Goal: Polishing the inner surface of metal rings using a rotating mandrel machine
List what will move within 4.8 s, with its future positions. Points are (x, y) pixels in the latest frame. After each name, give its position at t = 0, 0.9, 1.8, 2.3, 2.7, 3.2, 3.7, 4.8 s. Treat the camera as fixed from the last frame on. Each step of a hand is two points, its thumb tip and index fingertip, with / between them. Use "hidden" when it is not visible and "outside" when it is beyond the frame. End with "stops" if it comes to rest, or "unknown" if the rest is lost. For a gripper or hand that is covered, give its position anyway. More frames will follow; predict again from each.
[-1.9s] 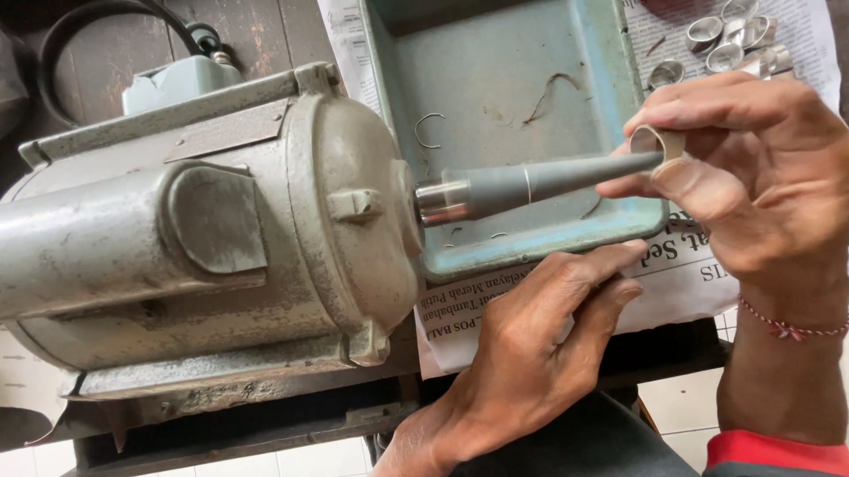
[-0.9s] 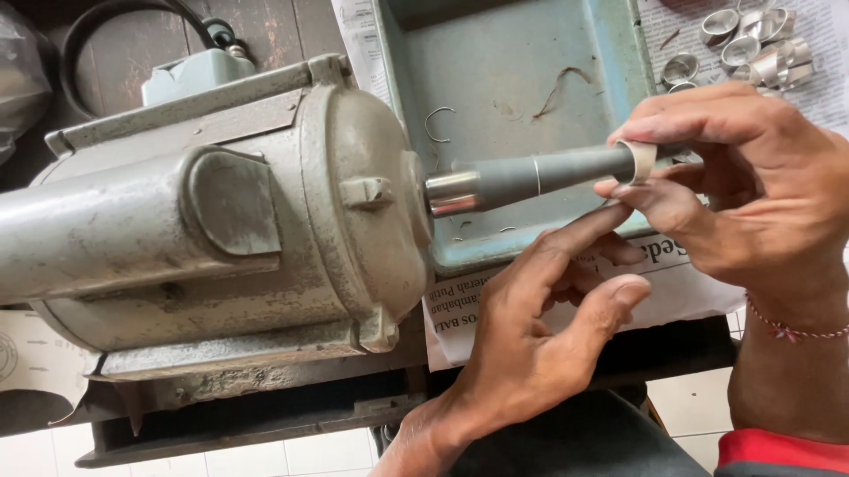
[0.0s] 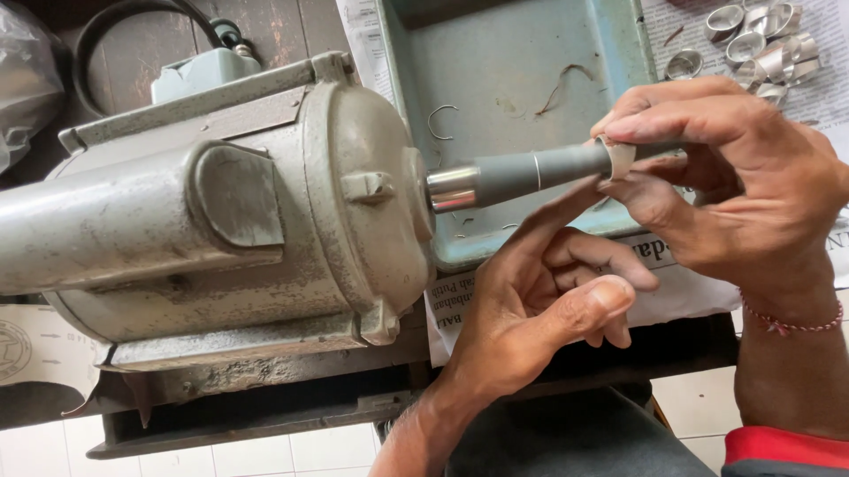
right hand: (609, 172)/(633, 126) (605, 165)/(621, 132) (616, 178)/(646, 120) (615, 180)/(653, 114) (613, 178)/(638, 125) (613, 170)/(629, 129) (623, 175)/(648, 129) (605, 173)/(618, 128)

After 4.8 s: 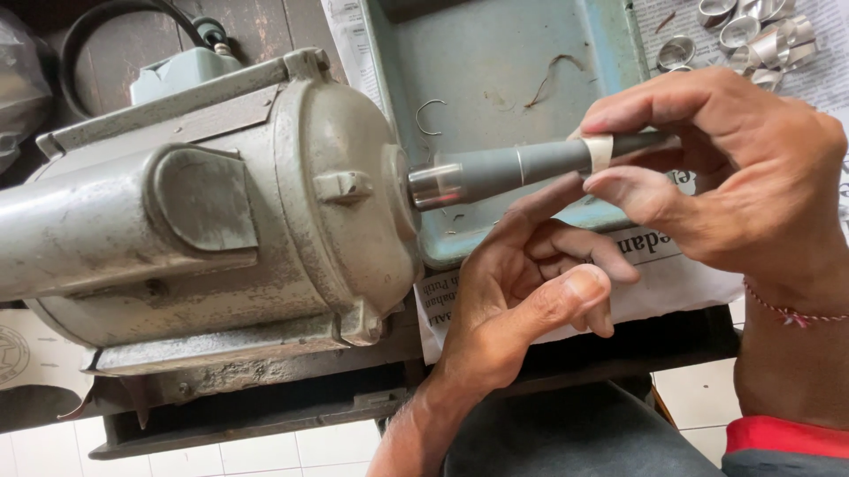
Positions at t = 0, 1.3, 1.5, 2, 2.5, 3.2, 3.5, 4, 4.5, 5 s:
wide silver ring: (598, 154) (622, 141) (671, 135) (757, 90) (738, 102) (682, 139) (624, 151) (597, 155) (591, 152) (596, 156)
left hand: (592, 279)/(583, 170) (583, 268)/(606, 194) (584, 262)/(607, 201) (593, 259)/(616, 218) (598, 261)/(621, 227) (596, 261)/(620, 225) (594, 260)/(619, 229) (591, 259)/(617, 229) (592, 256)/(618, 229) (592, 265)/(603, 208)
right hand: (594, 167)/(607, 120) (614, 161)/(630, 104) (668, 146)/(670, 100) (772, 104)/(784, 51) (753, 119)/(772, 99) (663, 168)/(697, 108) (612, 179)/(633, 127) (584, 177)/(596, 129) (579, 176)/(600, 119) (581, 182)/(604, 123)

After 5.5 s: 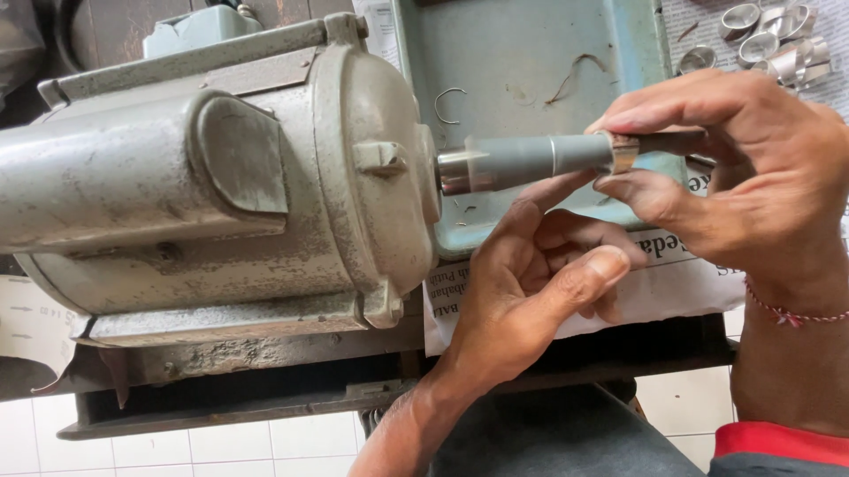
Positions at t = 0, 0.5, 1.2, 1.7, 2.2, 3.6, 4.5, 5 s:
right hand: (603, 172)/(634, 120) (598, 168)/(633, 119) (597, 175)/(627, 121) (600, 170)/(626, 123) stops

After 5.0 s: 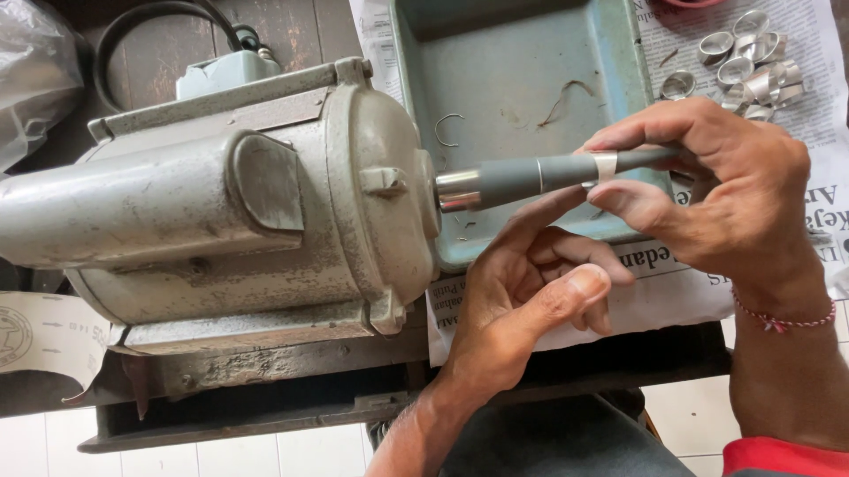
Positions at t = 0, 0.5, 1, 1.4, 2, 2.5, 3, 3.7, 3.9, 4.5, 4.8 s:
right hand: (593, 183)/(607, 148) (593, 181)/(609, 143) (595, 180)/(613, 144) (590, 188)/(618, 140) (587, 185)/(635, 146) (592, 182)/(627, 140) (592, 184)/(622, 136) (599, 177)/(615, 142) (599, 176)/(614, 145) stops

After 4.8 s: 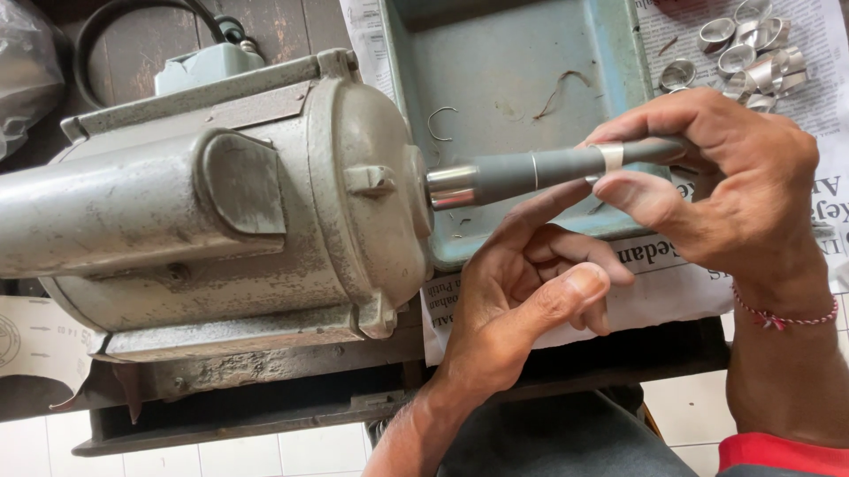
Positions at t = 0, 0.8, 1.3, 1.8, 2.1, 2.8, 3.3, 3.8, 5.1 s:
left hand: (593, 274)/(591, 178) (595, 275)/(592, 176) (595, 276)/(593, 175) (593, 275)/(594, 177) (594, 277)/(592, 179) (591, 277)/(592, 177) (592, 276)/(592, 174) (597, 276)/(600, 180) (596, 272)/(616, 217)

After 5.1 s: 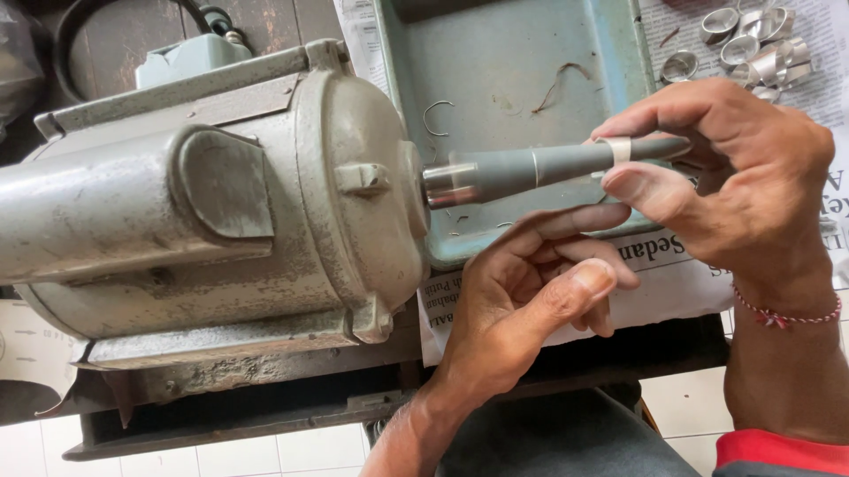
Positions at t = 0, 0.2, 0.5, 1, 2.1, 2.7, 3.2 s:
wide silver ring: (617, 152) (616, 153) (616, 152) (626, 149) (622, 155) (650, 147) (777, 201)
left hand: (599, 272)/(619, 215) (597, 270)/(618, 217) (596, 268)/(621, 219) (598, 267)/(621, 218) (602, 267)/(623, 221) (598, 261)/(621, 223) (631, 277)/(635, 227)
right hand: (610, 162)/(621, 134) (609, 160)/(619, 136) (610, 159)/(614, 137) (617, 165)/(653, 116) (602, 178)/(631, 125) (629, 157)/(649, 121) (769, 217)/(715, 191)

